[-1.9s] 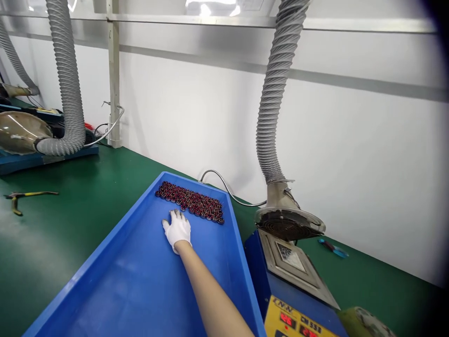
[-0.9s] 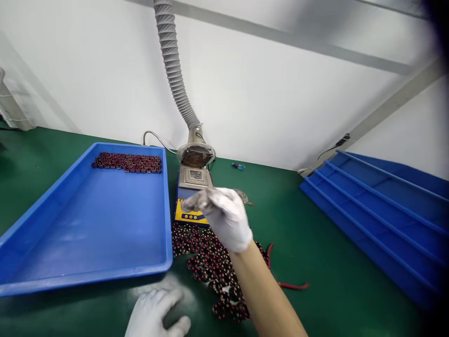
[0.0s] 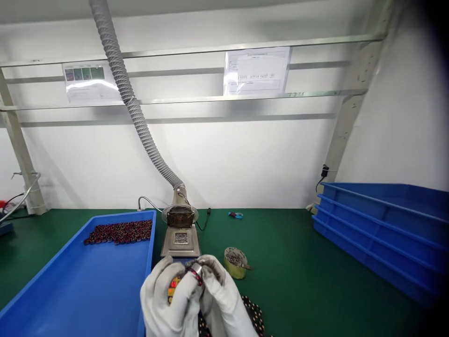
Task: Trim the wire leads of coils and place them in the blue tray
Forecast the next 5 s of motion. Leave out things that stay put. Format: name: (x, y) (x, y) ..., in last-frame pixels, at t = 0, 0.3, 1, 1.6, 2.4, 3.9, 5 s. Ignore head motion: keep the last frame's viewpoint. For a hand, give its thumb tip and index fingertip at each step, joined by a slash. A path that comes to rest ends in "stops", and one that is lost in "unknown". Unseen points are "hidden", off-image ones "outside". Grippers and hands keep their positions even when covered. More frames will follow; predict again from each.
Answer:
black ring coil with red wire: (196, 272) (190, 281) (183, 286) (184, 299) (181, 292) (175, 283) (173, 292)
left hand: (185, 281)/(194, 275) (182, 290)/(183, 258) (181, 289)/(180, 272) (188, 306)/(188, 281) (180, 292)/(178, 280) (167, 281)/(172, 282) (162, 279)/(165, 283)
right hand: (201, 271)/(199, 263) (195, 275)/(195, 267) (189, 273)/(184, 264) (187, 297)/(187, 289) (201, 279)/(204, 271) (175, 287)/(179, 275) (177, 291)/(175, 282)

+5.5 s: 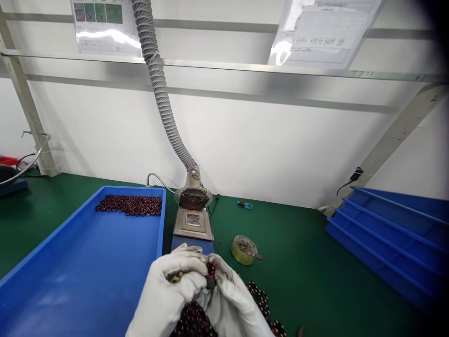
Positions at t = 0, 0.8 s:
left hand: (202, 276)/(212, 279) (190, 273)/(189, 251)
right hand: (210, 271)/(209, 259) (218, 276)/(212, 259)

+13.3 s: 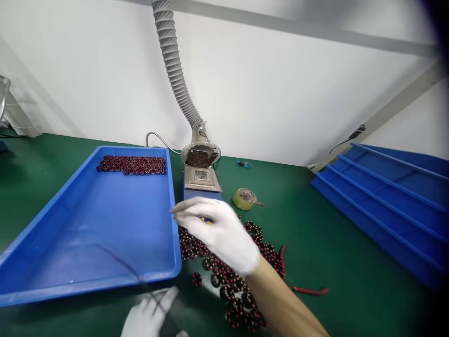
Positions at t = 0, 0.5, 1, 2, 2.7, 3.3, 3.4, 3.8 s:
black ring coil with red wire: (196, 279) (217, 253) (251, 211) (240, 208) (223, 210) (218, 207) (224, 206) (224, 209)
right hand: (174, 223)/(167, 227) (282, 227)/(265, 225) (264, 199)/(245, 195) (265, 199)/(253, 190) (230, 206)/(222, 200) (221, 205)/(220, 199) (221, 205)/(219, 200) (220, 196)/(213, 197)

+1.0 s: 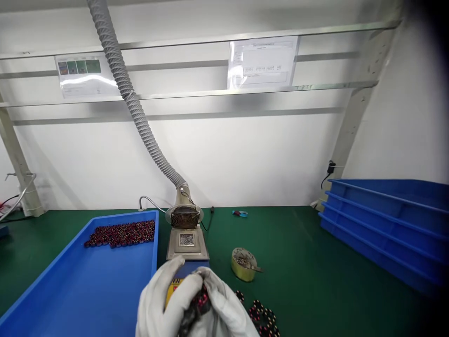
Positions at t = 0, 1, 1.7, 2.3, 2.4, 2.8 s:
black ring coil with red wire: (201, 300) (190, 297) (183, 298) (174, 295) (179, 294) (185, 297)
left hand: (188, 297)/(194, 280) (187, 302)/(185, 284) (155, 287)/(161, 284) (174, 291)/(172, 278) (174, 293)/(176, 287) (182, 308)/(181, 278)
right hand: (204, 284)/(194, 278) (205, 283)/(201, 271) (182, 293)/(184, 283) (178, 291)/(182, 282) (180, 292)/(182, 283) (185, 277)/(181, 278)

